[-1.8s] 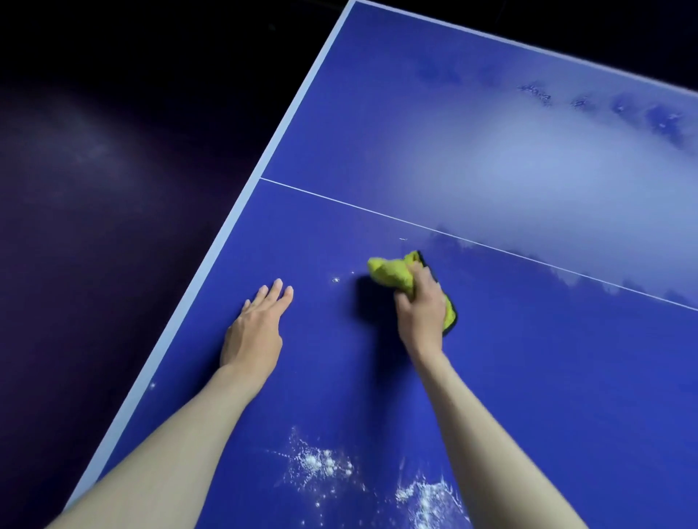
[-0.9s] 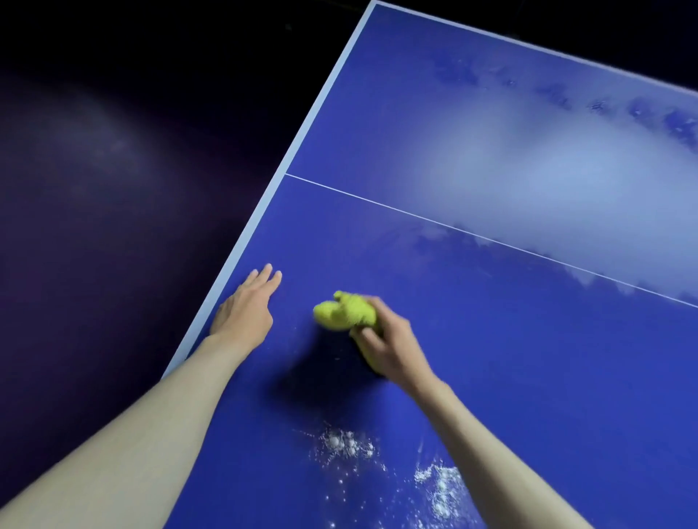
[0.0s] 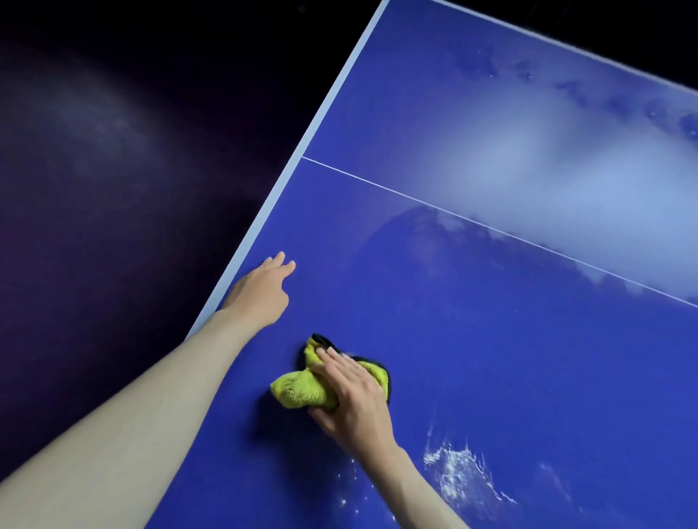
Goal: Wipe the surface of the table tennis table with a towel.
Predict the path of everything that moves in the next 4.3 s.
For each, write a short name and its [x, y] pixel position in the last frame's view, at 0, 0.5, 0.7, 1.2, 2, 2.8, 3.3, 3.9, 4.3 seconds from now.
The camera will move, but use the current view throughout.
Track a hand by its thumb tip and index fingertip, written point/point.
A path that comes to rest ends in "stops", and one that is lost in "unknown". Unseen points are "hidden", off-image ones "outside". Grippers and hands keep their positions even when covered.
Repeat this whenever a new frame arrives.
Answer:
yellow-green towel with black trim: [327, 380] [376, 215] [356, 208] [307, 310] [267, 243] [211, 325] [251, 275] outside [203, 390]
left hand: [264, 287]/[289, 252] [252, 279]/[261, 249] [247, 276]/[262, 246] [241, 269]/[261, 251] [207, 232]/[227, 227] [177, 279]/[192, 271] [160, 315]/[181, 315] [129, 374]/[171, 373] [68, 426]/[110, 431]
right hand: [314, 409]/[310, 368] [373, 225]/[376, 200] [345, 220]/[349, 199] [302, 330]/[298, 293] [258, 259]/[257, 228] [191, 343]/[200, 302] [239, 289]/[248, 262] outside/[123, 513] [186, 404]/[194, 375]

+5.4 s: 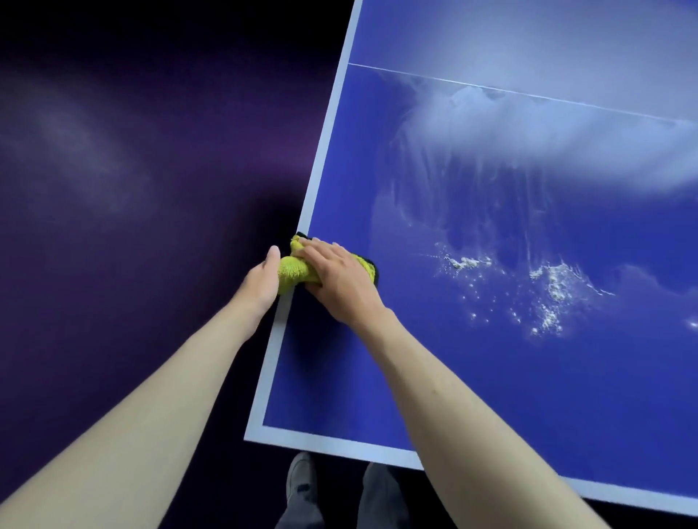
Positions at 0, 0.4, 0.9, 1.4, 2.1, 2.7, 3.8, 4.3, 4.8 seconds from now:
yellow-green towel with black trim: [320, 267] [370, 168] [434, 187] [464, 352] [530, 482] [568, 261] [551, 355] outside [682, 399]
left hand: [276, 245]/[290, 259] [327, 210]/[301, 201] [340, 220]/[310, 202] [345, 322]/[336, 297] [408, 395]/[406, 369] [465, 291]/[470, 266] [466, 286]/[464, 270] [475, 385]/[471, 358] [559, 351]/[547, 320]
right hand: [309, 285]/[298, 253] [380, 177]/[358, 147] [439, 205]/[420, 177] [457, 374]/[443, 340] [533, 486]/[519, 457] [571, 269]/[564, 237] [545, 383]/[518, 343] outside [692, 410]/[667, 376]

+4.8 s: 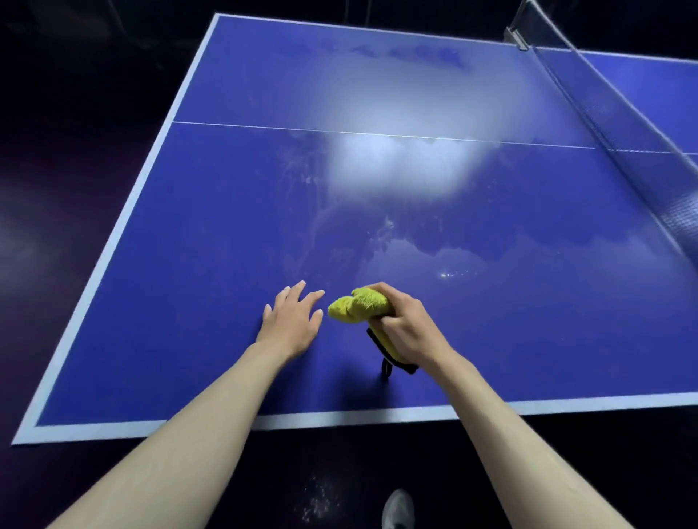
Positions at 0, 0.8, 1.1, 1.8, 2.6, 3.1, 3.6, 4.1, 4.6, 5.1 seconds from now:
yellow-green towel with black trim: [373, 317] [461, 259] [369, 366] [407, 305] [400, 216] [368, 341] [335, 420] [300, 486] [177, 482] [150, 477]
left hand: [319, 310]/[318, 289] [328, 294]/[326, 276] [333, 292]/[326, 276] [325, 290]/[324, 271] [325, 293]/[330, 267] [320, 292]/[331, 277] [246, 382]/[262, 362] [252, 461]/[259, 440] [172, 456]/[179, 435] [96, 465]/[108, 434]
right hand: [383, 325]/[358, 301] [448, 272]/[450, 253] [359, 385]/[351, 360] [401, 307]/[393, 288] [390, 228]/[386, 210] [355, 358]/[351, 332] [323, 420]/[336, 407] [289, 479]/[303, 453] [174, 481]/[254, 379] [232, 463]/[242, 397]

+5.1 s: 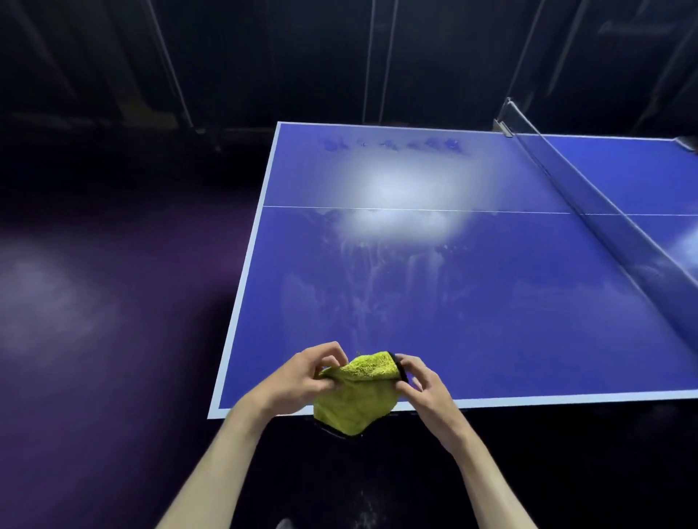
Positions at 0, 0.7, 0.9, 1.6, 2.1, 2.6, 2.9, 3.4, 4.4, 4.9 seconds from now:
yellow-green towel with black trim: [358, 393] [391, 381] [407, 385] [365, 380] [357, 398] [354, 374] [375, 369] [392, 368] [381, 365] [376, 363]
left hand: [340, 385]/[344, 372] [356, 374]/[356, 358] [366, 374]/[361, 376] [338, 351]/[363, 355] [320, 355]/[356, 370] [269, 353]/[283, 353] [305, 383]/[301, 350] [326, 362]/[328, 361] [394, 352]/[378, 331] [379, 350]/[362, 317]
right hand: [391, 387]/[384, 364] [398, 355]/[404, 364] [400, 350]/[404, 354] [423, 363]/[420, 364] [384, 369]/[386, 365] [406, 377]/[413, 375] [430, 351]/[432, 347] [466, 341]/[467, 336] [389, 347]/[393, 317] [390, 349]/[387, 314]

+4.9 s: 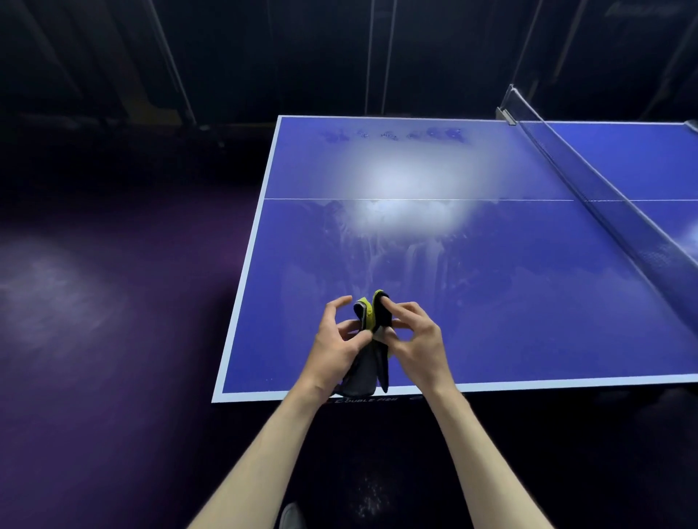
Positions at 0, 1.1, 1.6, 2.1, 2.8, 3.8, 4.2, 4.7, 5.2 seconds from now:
yellow-green towel with black trim: [369, 344] [435, 334] [415, 352] [422, 352] [423, 356] [317, 268] [296, 207] [277, 216] [272, 209]
left hand: [371, 331]/[356, 300] [432, 360]/[432, 349] [423, 328]/[385, 321] [419, 320]/[408, 322] [418, 320]/[415, 324] [274, 266]/[271, 266] [247, 275]/[237, 272] [247, 264]/[241, 266] [246, 255]/[241, 254]
right hand: [383, 331]/[379, 297] [454, 322]/[408, 331] [413, 358]/[435, 306] [438, 333]/[413, 337] [433, 333]/[415, 333] [316, 252]/[318, 260] [294, 207]/[297, 199] [273, 221]/[275, 216] [264, 215]/[267, 208]

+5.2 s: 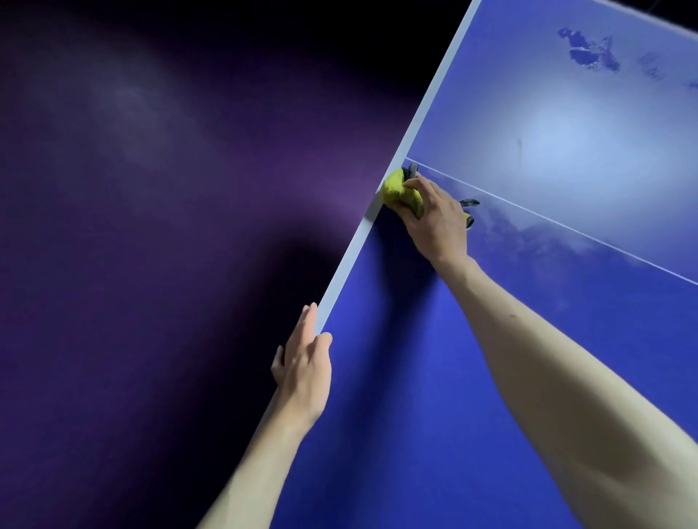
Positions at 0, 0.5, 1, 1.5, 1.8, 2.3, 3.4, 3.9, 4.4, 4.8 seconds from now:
yellow-green towel with black trim: [417, 199] [355, 334] outside outside outside outside [491, 262] [472, 211] [515, 234] [465, 326]
left hand: [323, 331]/[317, 296] [241, 412]/[258, 383] outside outside outside outside/[310, 510] [372, 343]/[378, 306] [370, 342]/[374, 310] [391, 362]/[396, 345] [417, 381]/[420, 358]
right hand: [396, 205]/[407, 189] [324, 357]/[339, 328] outside outside outside outside [476, 281]/[481, 251] [458, 225]/[462, 192] [514, 258]/[504, 221] [468, 342]/[447, 314]

